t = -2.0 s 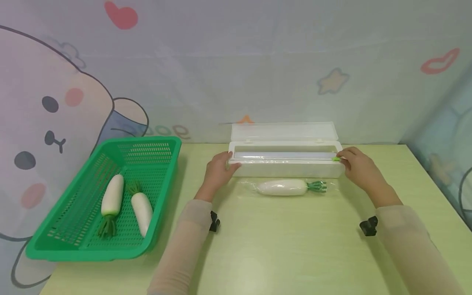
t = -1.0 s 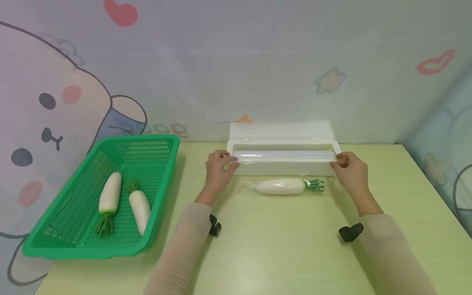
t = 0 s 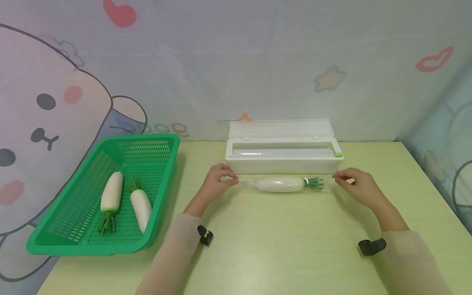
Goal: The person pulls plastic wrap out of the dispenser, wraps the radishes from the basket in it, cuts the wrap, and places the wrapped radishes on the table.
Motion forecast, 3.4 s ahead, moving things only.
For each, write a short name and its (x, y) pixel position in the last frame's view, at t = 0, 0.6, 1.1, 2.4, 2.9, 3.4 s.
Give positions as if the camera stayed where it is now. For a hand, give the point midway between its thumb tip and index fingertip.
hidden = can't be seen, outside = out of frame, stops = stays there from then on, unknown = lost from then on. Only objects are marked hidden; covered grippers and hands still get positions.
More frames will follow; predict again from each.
white radish with green leaves: (285, 184) (285, 184) (285, 184) (284, 175) (259, 198) (260, 214)
left hand: (236, 178) (238, 188) (237, 180) (245, 177) (239, 167) (245, 176)
right hand: (327, 176) (323, 187) (327, 181) (318, 180) (284, 232) (278, 255)

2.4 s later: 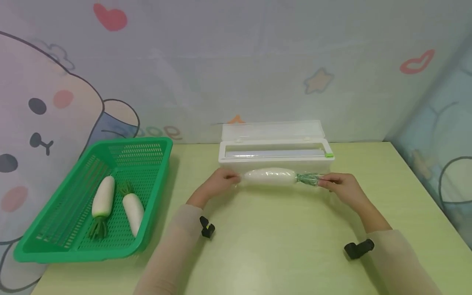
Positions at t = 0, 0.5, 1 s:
white radish with green leaves: (277, 176) (252, 199) (253, 215)
left hand: (238, 179) (232, 169) (238, 177)
right hand: (310, 180) (276, 232) (271, 255)

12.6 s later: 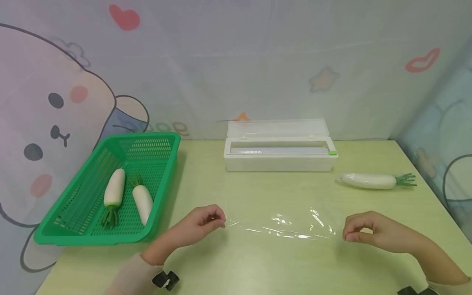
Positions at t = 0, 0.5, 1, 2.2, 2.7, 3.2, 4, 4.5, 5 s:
white radish with green leaves: (142, 201) (142, 201) (142, 201) (142, 201) (142, 201) (142, 201) (142, 203) (142, 201) (127, 159)
left hand: (224, 220) (227, 234) (223, 236) (149, 150) (127, 153) (128, 173) (150, 179) (151, 175) (131, 131)
right hand: (340, 235) (328, 247) (324, 249) stops

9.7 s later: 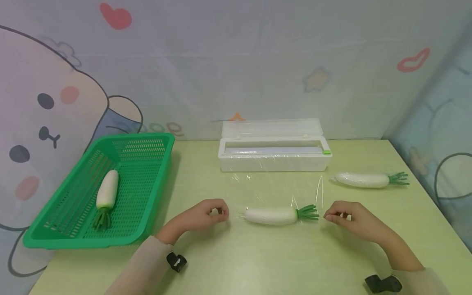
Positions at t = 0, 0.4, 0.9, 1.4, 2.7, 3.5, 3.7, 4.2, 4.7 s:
white radish with green leaves: (277, 216) (277, 216) (277, 216) (277, 216) (277, 203) (277, 194) (277, 192) (276, 186) (276, 180)
sheet of clear plastic wrap: (276, 196) (275, 194) (275, 193) (275, 193) (275, 187) (274, 180) (274, 178) (273, 176) (273, 173)
left hand: (226, 214) (228, 203) (228, 208) (226, 199) (259, 201) (256, 192) (257, 190) (256, 183) (255, 175)
right hand: (319, 214) (314, 199) (312, 203) (321, 196) (281, 201) (280, 191) (279, 189) (280, 184) (280, 178)

